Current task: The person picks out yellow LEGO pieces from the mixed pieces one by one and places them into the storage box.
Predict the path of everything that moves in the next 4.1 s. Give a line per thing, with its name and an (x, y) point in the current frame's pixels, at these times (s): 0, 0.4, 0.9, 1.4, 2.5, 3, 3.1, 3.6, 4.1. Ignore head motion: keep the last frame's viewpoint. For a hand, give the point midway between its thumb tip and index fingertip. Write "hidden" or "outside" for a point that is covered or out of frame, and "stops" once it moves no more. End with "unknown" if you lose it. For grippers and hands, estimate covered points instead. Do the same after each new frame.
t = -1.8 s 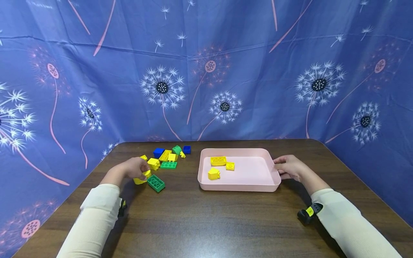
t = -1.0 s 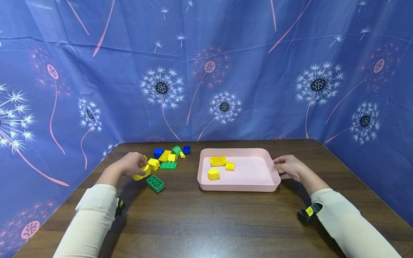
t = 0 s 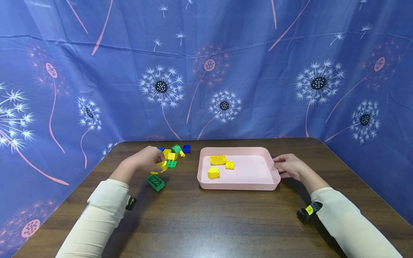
curved yellow LEGO brick: (159, 168) (168, 167) (184, 164) (195, 161) (226, 157) (241, 160) (245, 163) (246, 171) (244, 174)
left hand: (164, 169) (170, 169) (187, 167) (201, 163) (232, 159) (246, 162) (249, 164) (251, 172) (251, 171)

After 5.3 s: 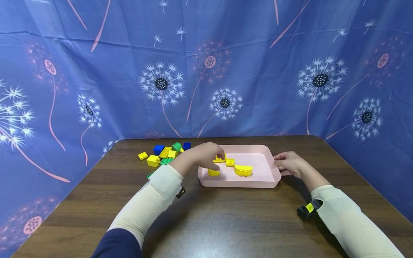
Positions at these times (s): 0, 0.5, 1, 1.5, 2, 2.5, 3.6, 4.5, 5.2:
tall square yellow LEGO brick: (153, 161) (153, 161) (153, 161) (153, 161) (153, 161) (153, 162) (153, 157) (168, 147) (186, 149)
left hand: (226, 166) (206, 161) (189, 160) (172, 159) (160, 157) (160, 160) (159, 157) (173, 148) (192, 152)

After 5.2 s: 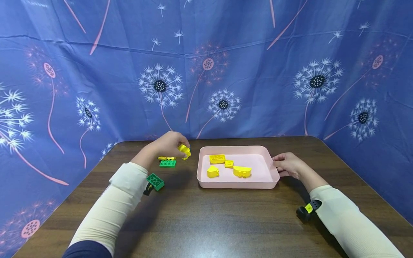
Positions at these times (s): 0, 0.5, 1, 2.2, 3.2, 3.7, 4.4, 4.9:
tall square yellow LEGO brick: (185, 150) (197, 150) (211, 151) (210, 165) stops
left hand: (190, 153) (205, 154) (218, 154) (219, 165) (205, 157) (192, 155) (171, 155) (155, 155)

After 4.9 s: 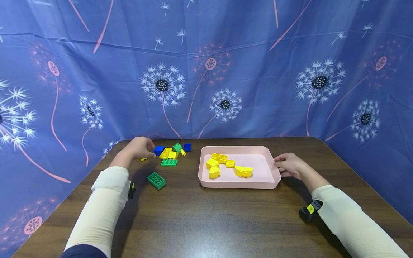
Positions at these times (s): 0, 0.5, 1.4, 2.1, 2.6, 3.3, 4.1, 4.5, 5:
flat square yellow LEGO plate: (143, 158) (143, 158) (146, 157) (145, 161) (146, 162) (151, 160) (172, 160) (183, 160) (205, 162)
left hand: (157, 154) (152, 154) (151, 160) (148, 165) (150, 165) (158, 165) (179, 165) (190, 166) (212, 169)

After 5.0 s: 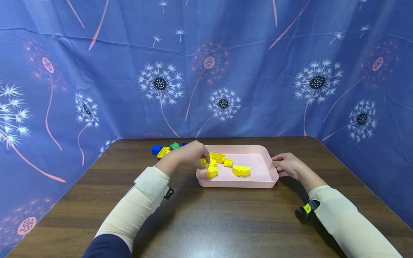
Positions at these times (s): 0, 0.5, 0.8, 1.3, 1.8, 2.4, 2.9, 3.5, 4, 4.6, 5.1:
flat square yellow LEGO plate: (203, 161) (223, 167) (228, 171) (227, 177) stops
left hand: (211, 168) (230, 174) (235, 178) (234, 182) (233, 177) (220, 170) (200, 160) (186, 154) (180, 153) (179, 155) (182, 156)

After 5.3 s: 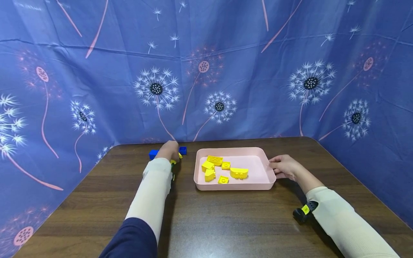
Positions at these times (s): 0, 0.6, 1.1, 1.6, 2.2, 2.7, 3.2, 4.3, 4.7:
small yellow LEGO brick: (173, 161) (174, 158) (180, 156) (197, 150) (218, 148) (230, 152) (237, 156) (236, 163) (236, 163)
left hand: (179, 159) (181, 155) (190, 152) (203, 149) (223, 150) (235, 156) (242, 161) (236, 165) (228, 162)

